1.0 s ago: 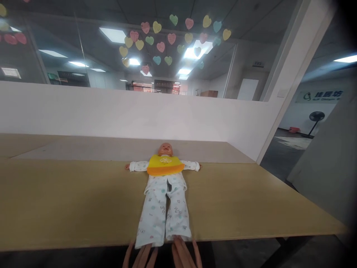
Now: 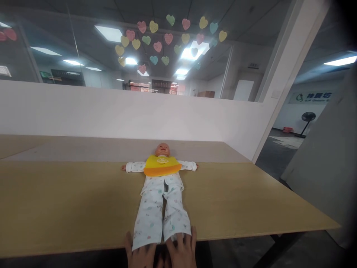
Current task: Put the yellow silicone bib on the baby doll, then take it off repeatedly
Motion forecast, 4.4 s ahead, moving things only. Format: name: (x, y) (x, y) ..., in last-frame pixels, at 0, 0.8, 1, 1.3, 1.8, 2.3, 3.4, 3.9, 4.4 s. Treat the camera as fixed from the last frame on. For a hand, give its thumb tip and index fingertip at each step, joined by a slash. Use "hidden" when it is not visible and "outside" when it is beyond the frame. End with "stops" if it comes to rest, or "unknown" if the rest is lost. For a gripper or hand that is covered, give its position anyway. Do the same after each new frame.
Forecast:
left hand: (155, 253)/(160, 249) (151, 259)/(157, 241) (150, 258)/(158, 242) (151, 256)/(157, 245) (157, 250)/(159, 247) (157, 246)/(161, 239) unknown

